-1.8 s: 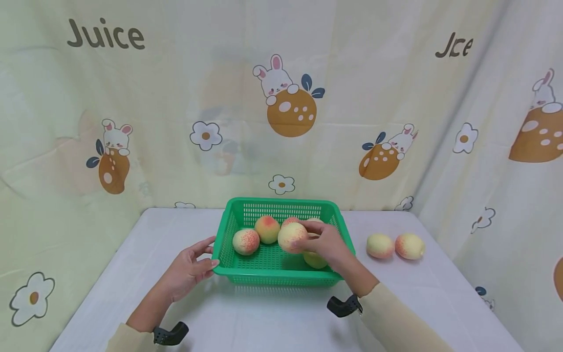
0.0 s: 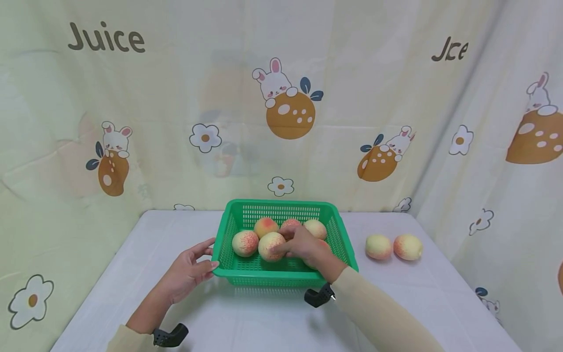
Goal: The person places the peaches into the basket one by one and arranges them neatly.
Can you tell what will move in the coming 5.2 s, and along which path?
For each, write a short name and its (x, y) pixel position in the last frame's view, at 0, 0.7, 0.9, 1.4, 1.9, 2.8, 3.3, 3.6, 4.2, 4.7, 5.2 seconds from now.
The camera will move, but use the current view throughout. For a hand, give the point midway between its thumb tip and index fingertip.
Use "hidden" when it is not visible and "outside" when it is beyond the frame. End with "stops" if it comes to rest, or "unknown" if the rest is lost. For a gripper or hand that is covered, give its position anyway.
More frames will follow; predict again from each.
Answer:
right hand: (283, 240) (281, 244) (281, 245) (284, 242) (294, 233) (323, 224) (346, 227) (365, 231) (394, 240) (409, 240) (417, 237)

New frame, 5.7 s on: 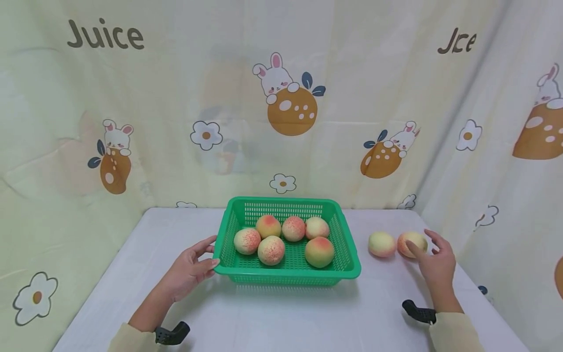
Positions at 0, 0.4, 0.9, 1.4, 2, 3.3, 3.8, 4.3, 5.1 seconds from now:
cream peach with pink blush: (412, 244) (412, 244) (412, 244) (412, 244) (412, 245) (417, 239) (413, 238) (406, 237) (386, 237)
right hand: (423, 233) (422, 233) (419, 234) (418, 235) (419, 236) (425, 232) (422, 232) (415, 229) (396, 230)

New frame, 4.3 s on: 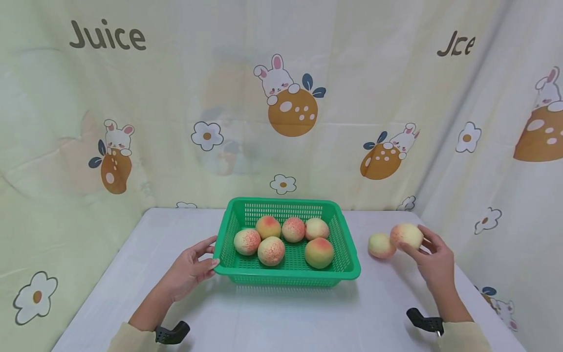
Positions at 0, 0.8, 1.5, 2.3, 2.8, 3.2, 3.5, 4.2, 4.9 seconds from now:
cream peach with pink blush: (406, 238) (386, 238) (372, 234) (346, 231) (330, 233) (322, 232) (317, 233) (304, 234) (298, 238)
right hand: (415, 230) (396, 231) (381, 228) (356, 226) (341, 227) (332, 227) (326, 227) (313, 230) (305, 233)

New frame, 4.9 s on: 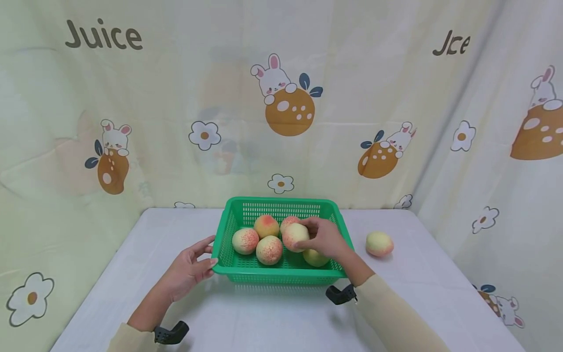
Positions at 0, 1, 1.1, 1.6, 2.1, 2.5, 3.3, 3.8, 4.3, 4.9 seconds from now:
right hand: (303, 232) (317, 227) (319, 225) (339, 222) (358, 223) (374, 225) (384, 229) (383, 231) (383, 236) (383, 239)

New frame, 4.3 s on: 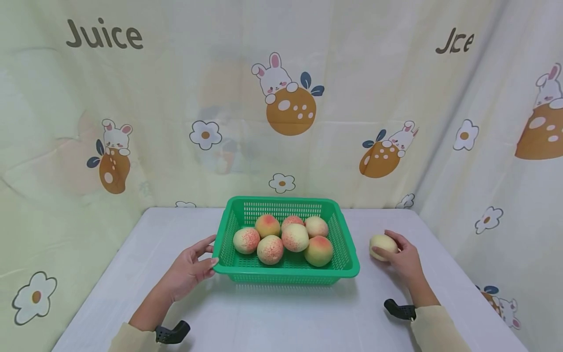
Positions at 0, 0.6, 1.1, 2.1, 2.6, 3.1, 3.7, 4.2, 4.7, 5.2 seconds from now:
pale yellow-green peach: (383, 247) (383, 247) (383, 248) (383, 251) (381, 249) (377, 247) (374, 246) (372, 242) (365, 238) (349, 238)
right hand: (385, 236) (385, 239) (385, 239) (386, 240) (385, 239) (382, 238) (380, 237) (379, 234) (371, 231) (356, 230)

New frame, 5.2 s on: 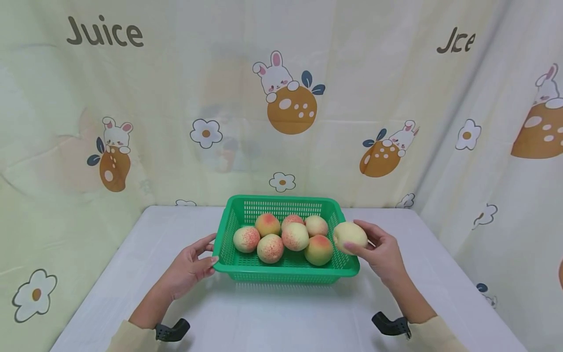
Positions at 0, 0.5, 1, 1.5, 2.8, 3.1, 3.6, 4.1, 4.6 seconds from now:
pale yellow-green peach: (350, 238) (335, 238) (322, 240) (310, 245) (301, 252) stops
right hand: (356, 229) (342, 230) (330, 232) (317, 237) (309, 246) (308, 247) (305, 245) (309, 240) (310, 246)

